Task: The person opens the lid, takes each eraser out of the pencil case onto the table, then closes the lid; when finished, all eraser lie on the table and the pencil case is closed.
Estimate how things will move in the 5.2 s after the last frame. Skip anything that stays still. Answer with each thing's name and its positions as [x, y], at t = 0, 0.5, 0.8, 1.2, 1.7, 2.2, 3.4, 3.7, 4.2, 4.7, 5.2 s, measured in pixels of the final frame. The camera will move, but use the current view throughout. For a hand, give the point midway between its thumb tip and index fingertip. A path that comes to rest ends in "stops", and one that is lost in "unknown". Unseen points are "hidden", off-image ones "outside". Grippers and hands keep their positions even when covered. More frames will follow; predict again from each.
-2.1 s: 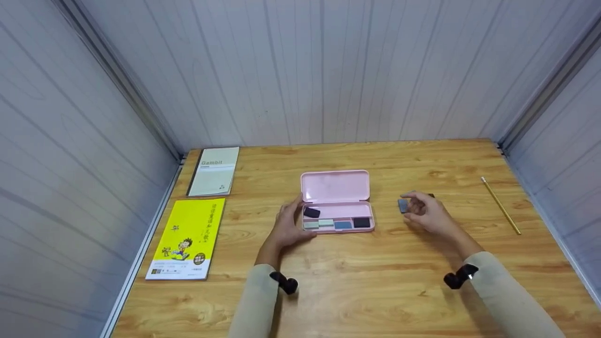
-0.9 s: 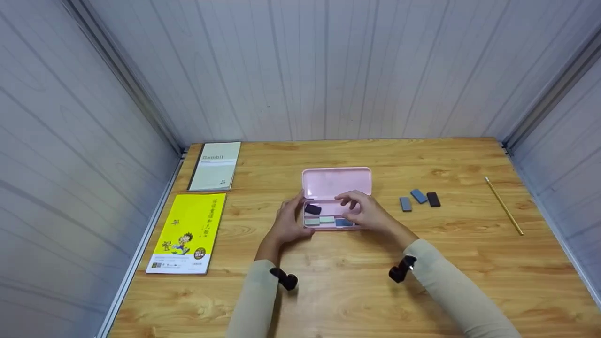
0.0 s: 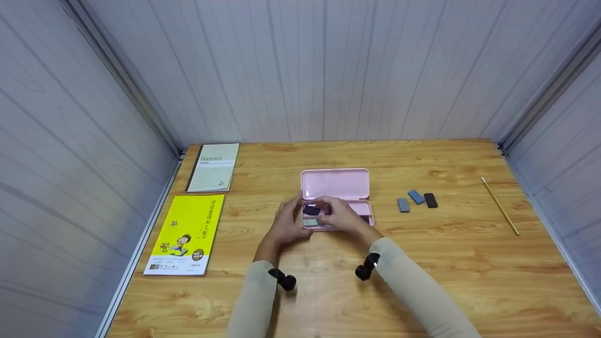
black eraser: [311, 210] [311, 209] [313, 209] [314, 209] [318, 202] [319, 199] [344, 200] [359, 201] [383, 202] [409, 204] [419, 211]
right hand: [311, 210] [305, 210] [304, 209] [305, 210] [315, 203] [316, 201] [343, 200] [357, 201] [382, 201] [408, 204] [418, 211]

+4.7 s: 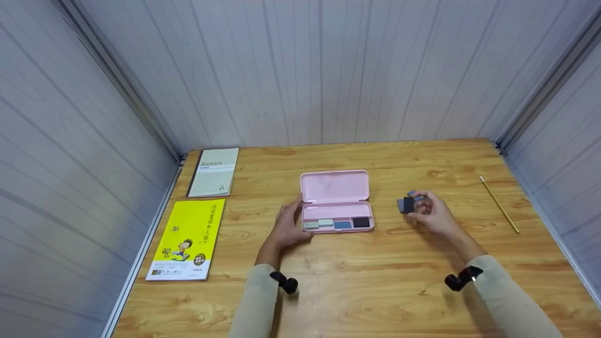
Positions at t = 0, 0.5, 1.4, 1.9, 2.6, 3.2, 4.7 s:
black eraser: [408, 205] [419, 211] stops
right hand: [408, 204] [418, 211] [414, 211] [403, 212] [376, 216] [365, 219] [362, 221]

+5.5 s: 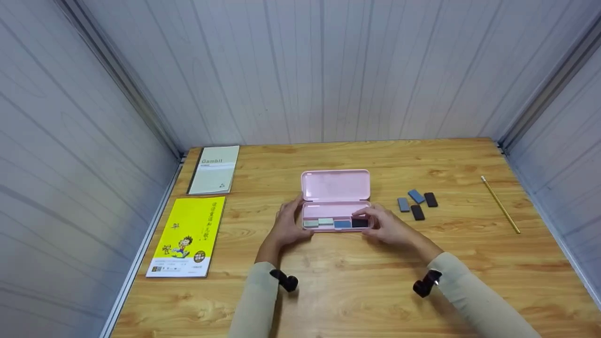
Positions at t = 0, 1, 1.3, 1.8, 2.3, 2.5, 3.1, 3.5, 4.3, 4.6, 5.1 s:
black eraser: [360, 223] [364, 219] [365, 219] [363, 215] [367, 213] [374, 210] [402, 207] [421, 208] [435, 212] stops
right hand: [354, 222] [358, 220] [358, 218] [357, 215] [359, 211] [366, 208] [393, 204] [412, 205] [426, 208] [426, 208] [418, 209]

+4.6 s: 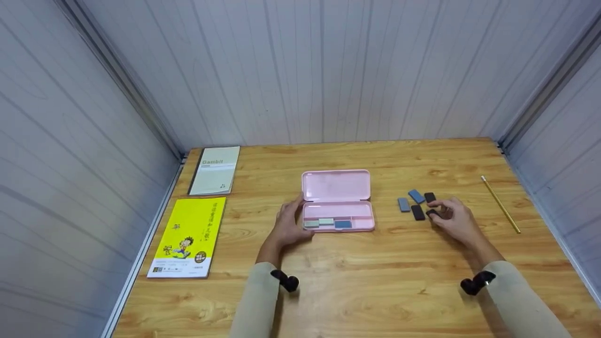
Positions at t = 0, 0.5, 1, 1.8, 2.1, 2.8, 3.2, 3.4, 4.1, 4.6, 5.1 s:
right hand: [426, 208] [418, 209] [393, 211] [355, 215] [346, 216] [342, 222] [341, 223] [340, 223] stops

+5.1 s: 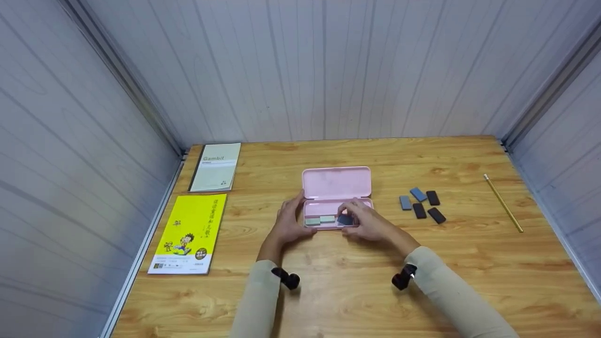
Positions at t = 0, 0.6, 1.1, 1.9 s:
blue eraser: [346, 220] [347, 213] [350, 205] [390, 189]
right hand: [337, 222] [342, 212] [344, 205] [384, 187]

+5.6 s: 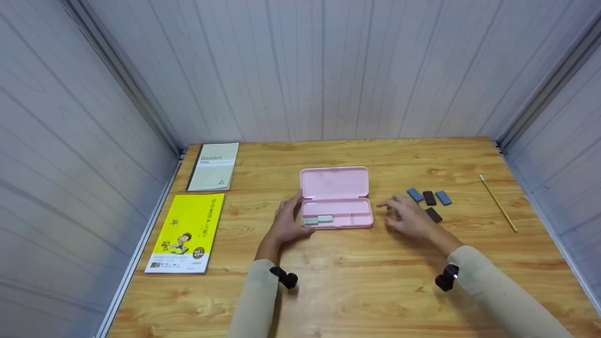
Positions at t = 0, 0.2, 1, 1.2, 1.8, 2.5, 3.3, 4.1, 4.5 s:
right hand: [378, 211] [365, 213] [329, 217] [326, 218] [327, 219] [321, 223] [321, 226] [329, 213] [327, 211]

